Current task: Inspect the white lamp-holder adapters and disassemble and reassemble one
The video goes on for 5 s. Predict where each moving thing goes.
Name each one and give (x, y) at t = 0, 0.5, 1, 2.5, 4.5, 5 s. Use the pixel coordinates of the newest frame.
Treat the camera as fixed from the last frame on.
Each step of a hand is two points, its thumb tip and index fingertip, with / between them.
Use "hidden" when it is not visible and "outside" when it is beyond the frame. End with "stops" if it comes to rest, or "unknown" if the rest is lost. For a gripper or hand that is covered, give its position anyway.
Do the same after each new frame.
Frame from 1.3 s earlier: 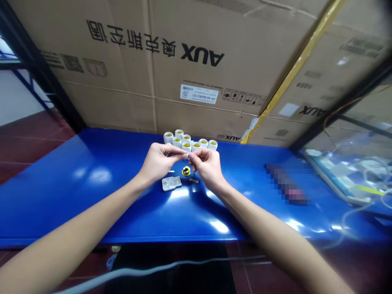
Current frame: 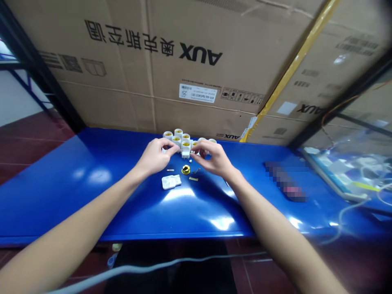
white lamp-holder housing half: hidden (167, 152) (162, 154) (176, 156) (178, 153) (181, 152)
left hand: (180, 148)/(179, 153) (179, 151)/(176, 159) (169, 161)/(167, 147) (182, 162)/(174, 159) (183, 165)/(182, 153) (190, 164)/(188, 151)
right hand: (191, 154)/(192, 156) (195, 159)/(199, 165) (207, 166)/(200, 168) (173, 159)/(185, 165) (205, 175)/(206, 175) (196, 145)/(196, 145)

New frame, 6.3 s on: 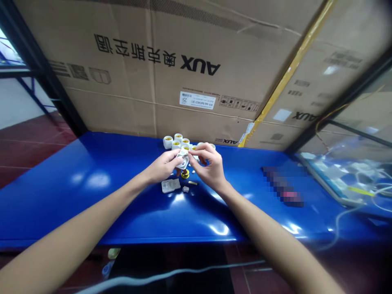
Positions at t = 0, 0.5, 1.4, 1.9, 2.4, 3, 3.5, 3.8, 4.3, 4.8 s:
white lamp-holder housing half: (183, 159) (182, 160) (181, 161) (180, 160) (179, 159) (181, 160) (175, 156) (172, 152) (173, 143) (181, 150)
small white plastic switch piece: (186, 189) (186, 189) (186, 189) (186, 189) (186, 189) (186, 189) (186, 189) (186, 189) (186, 189) (198, 148)
left hand: (189, 159)/(188, 162) (186, 161)/(183, 165) (185, 162)/(182, 165) (184, 161)/(182, 164) (185, 161)/(180, 165) (184, 162)/(184, 165) (182, 156)/(182, 157) (174, 145)/(182, 150) (174, 143)/(179, 138) (188, 162)/(183, 145)
right hand: (189, 155)/(187, 155) (188, 157)/(184, 159) (188, 158)/(188, 160) (188, 157)/(186, 160) (187, 158)/(186, 160) (187, 158)/(186, 160) (189, 157)/(196, 160) (192, 174)/(185, 168) (184, 194)/(186, 187) (198, 149)/(196, 149)

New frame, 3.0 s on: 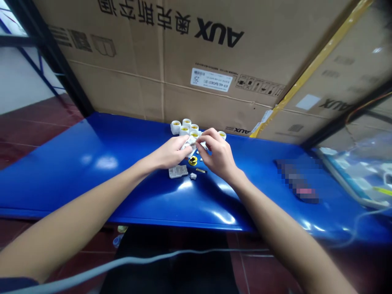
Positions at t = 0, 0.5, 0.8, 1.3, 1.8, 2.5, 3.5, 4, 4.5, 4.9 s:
white lamp-holder housing half: (189, 145) (183, 140) (181, 136) (182, 126) (191, 134) (188, 133) (191, 136) stops
small white plastic switch piece: (193, 176) (193, 176) (193, 176) (193, 176) (211, 132) (206, 129) (204, 135) (202, 135) stops
left hand: (193, 148)/(192, 151) (191, 141)/(191, 142) (183, 128)/(191, 135) (184, 124)/(189, 120) (198, 147)/(193, 129) (197, 146)/(188, 129) (199, 150)/(190, 132) (199, 149)/(187, 136) (197, 149)/(188, 140) (196, 147)/(188, 138)
right hand: (197, 143)/(195, 145) (199, 142)/(206, 146) (199, 161)/(193, 155) (192, 180)/(194, 174) (211, 133)/(208, 132) (207, 133)/(203, 126) (206, 132)/(206, 134) (201, 135)/(205, 137) (200, 135)/(205, 140) (203, 134)/(203, 133)

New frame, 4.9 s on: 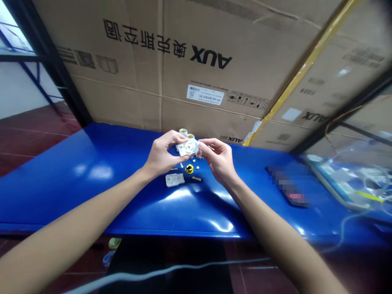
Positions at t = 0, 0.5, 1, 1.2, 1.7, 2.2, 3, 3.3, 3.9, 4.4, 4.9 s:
white lamp-holder housing half: (187, 147) (189, 148) (191, 150) (191, 151) (192, 151) (194, 154) (196, 154) (194, 155) (194, 157) stops
left hand: (193, 156)/(185, 148) (195, 157)/(186, 148) (196, 157)/(191, 150) (196, 158)/(193, 152) (194, 158)/(190, 153) (194, 161)/(195, 157) (197, 144)/(199, 151) (194, 144)/(198, 151) (198, 148)/(199, 152) stops
right hand: (199, 144)/(199, 143) (199, 145)/(200, 146) (197, 146)/(199, 147) (196, 147)/(199, 148) (199, 146)/(203, 151) (199, 147)/(205, 152) (200, 149)/(200, 148) (200, 148)/(196, 148) stops

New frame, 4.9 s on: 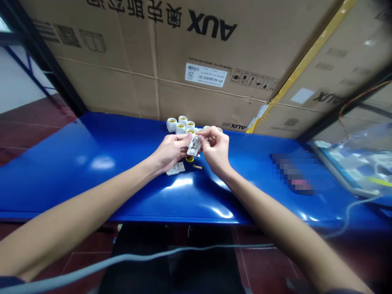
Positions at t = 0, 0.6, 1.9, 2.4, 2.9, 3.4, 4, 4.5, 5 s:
white lamp-holder housing half: (194, 145) (188, 134) (189, 135) (193, 141) (193, 144) (194, 144) (192, 138) (192, 137) (191, 141)
flat brass contact strip: (198, 167) (198, 167) (203, 133) (198, 131) (195, 138) (194, 140) (198, 133) (197, 132) hidden
left hand: (197, 134)/(199, 141) (186, 124)/(195, 127) (191, 146)/(191, 129) (194, 151)/(192, 135) (194, 155)/(194, 137) (196, 143)/(189, 141) (194, 139)/(183, 138) (194, 139)/(181, 138) (193, 141)/(194, 139)
right hand: (196, 135)/(197, 137) (208, 122)/(203, 125) (207, 138)/(207, 135) (200, 135)/(202, 135) (198, 141)/(198, 143) (195, 144)/(196, 145) (198, 136)/(205, 138) (197, 135)/(206, 135) (197, 135)/(197, 144)

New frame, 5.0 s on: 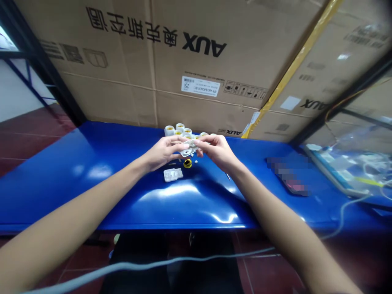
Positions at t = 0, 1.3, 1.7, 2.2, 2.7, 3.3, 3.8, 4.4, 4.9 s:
white lamp-holder housing half: (188, 148) (175, 132) (175, 132) (176, 133) (178, 134) (174, 132) (173, 138) (170, 146) (170, 148)
left hand: (191, 147)/(191, 145) (173, 128)/(176, 128) (177, 130)/(175, 130) (179, 132)/(176, 131) (177, 132)/(179, 132) (182, 140)/(177, 131) (181, 147)/(173, 132) (174, 155)/(172, 141) (189, 150)/(188, 152)
right hand: (194, 142)/(194, 150) (198, 151)/(189, 153) (202, 150)/(192, 150) (197, 154)/(188, 156) (190, 167)/(182, 160) (190, 157)/(182, 158) (207, 152)/(197, 153) (195, 158)/(195, 159) (178, 153)/(189, 152)

